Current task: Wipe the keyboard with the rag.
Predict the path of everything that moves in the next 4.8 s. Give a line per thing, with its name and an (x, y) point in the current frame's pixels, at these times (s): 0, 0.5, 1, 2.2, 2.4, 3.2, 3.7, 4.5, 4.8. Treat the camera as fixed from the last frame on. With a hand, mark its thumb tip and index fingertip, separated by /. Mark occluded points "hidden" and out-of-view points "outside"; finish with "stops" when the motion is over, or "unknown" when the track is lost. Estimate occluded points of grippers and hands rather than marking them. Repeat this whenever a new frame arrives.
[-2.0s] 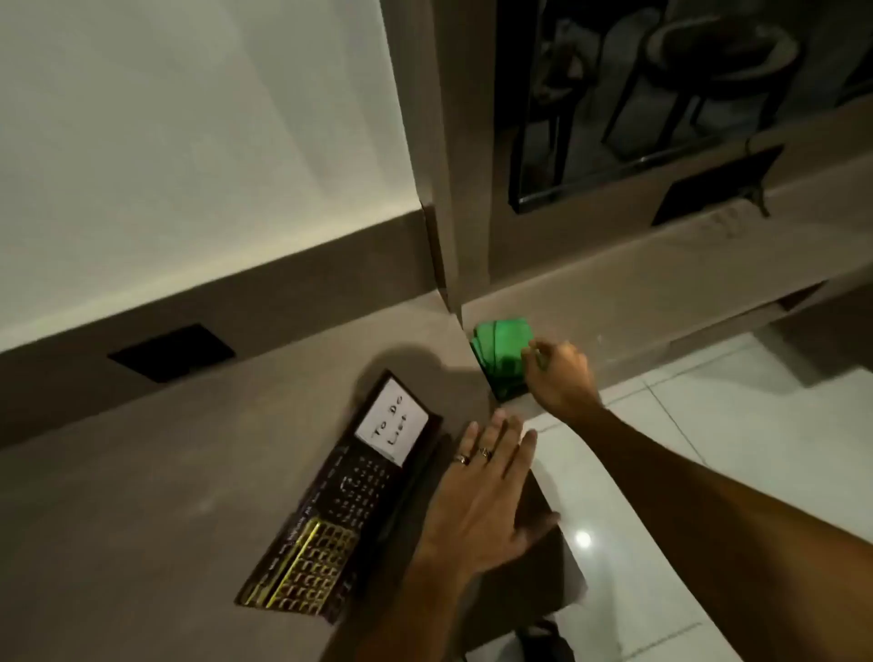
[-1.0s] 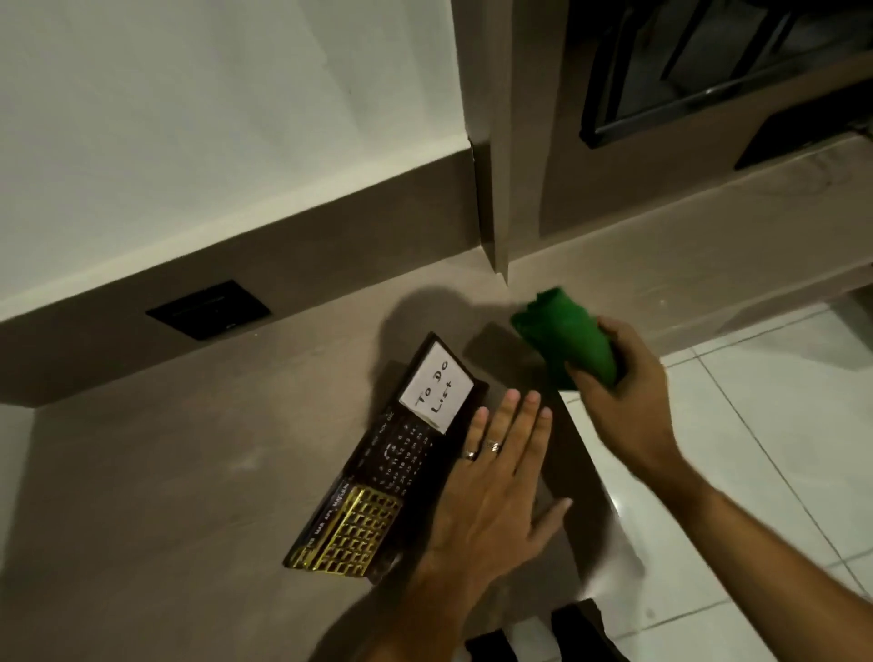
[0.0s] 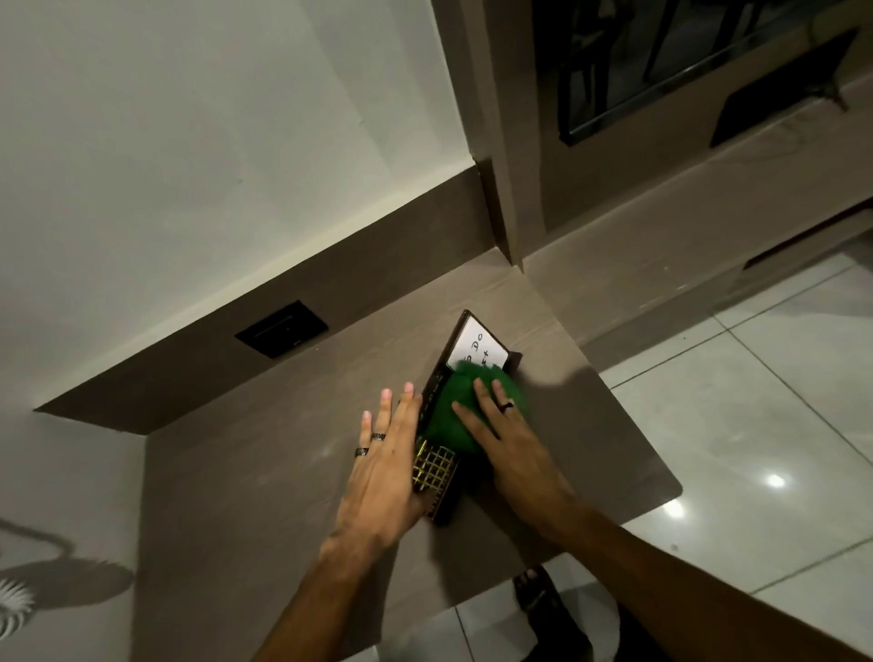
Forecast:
green rag: (472, 405) (465, 411) (445, 415) (506, 395) (486, 427) (517, 351) (445, 504) (441, 370) (498, 322)
left hand: (423, 491)/(413, 384) (431, 468)/(409, 371) (432, 472)/(409, 371) (429, 472)/(410, 371) (429, 473)/(411, 371) (428, 471)/(409, 370) (437, 469)/(410, 370) (421, 475)/(398, 385) (421, 475)/(404, 384)
right hand: (491, 452)/(458, 395) (490, 448)/(445, 400) (473, 450)/(421, 412) (508, 441)/(481, 401) (502, 459)/(470, 432) (521, 386)/(498, 339) (471, 552)/(432, 495) (467, 399)/(429, 383) (514, 358)/(496, 308)

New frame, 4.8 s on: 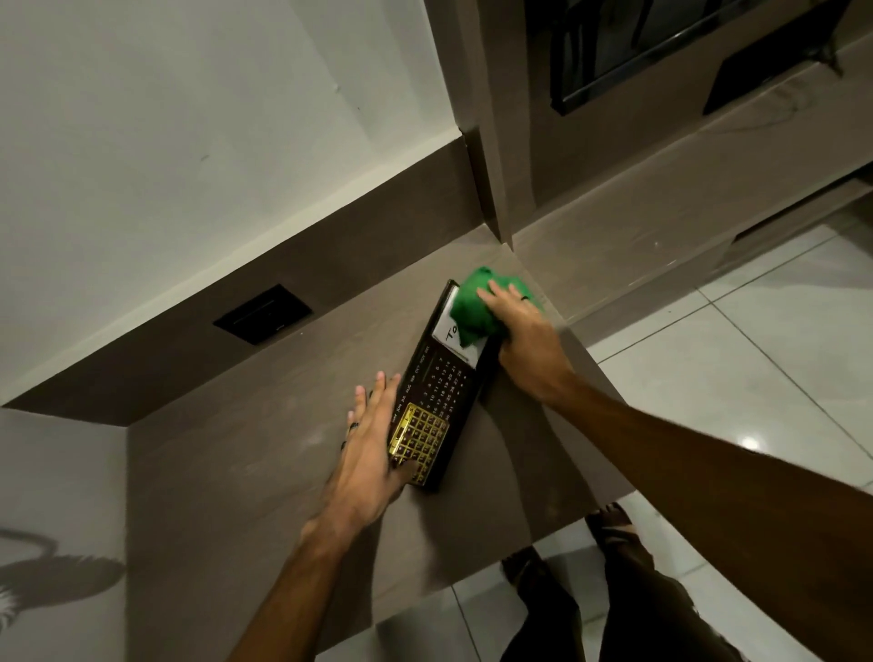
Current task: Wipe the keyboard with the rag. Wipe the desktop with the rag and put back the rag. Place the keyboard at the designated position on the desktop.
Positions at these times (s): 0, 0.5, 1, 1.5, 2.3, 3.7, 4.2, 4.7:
green rag: (488, 303) (503, 358) (438, 519) (453, 410) (489, 379) (601, 266) (572, 269) (571, 271)
left hand: (414, 461)/(393, 371) (416, 462)/(398, 370) (417, 461)/(391, 371) (414, 464)/(393, 373) (420, 457)/(399, 369) (597, 410)/(554, 347) (598, 419)/(553, 366) (503, 431)/(458, 355)
right hand: (505, 340)/(486, 289) (517, 392)/(482, 353) (456, 559)/(415, 531) (460, 457)/(435, 394) (501, 419)/(458, 383) (612, 283)/(610, 236) (550, 315)/(555, 259) (501, 366)/(481, 298)

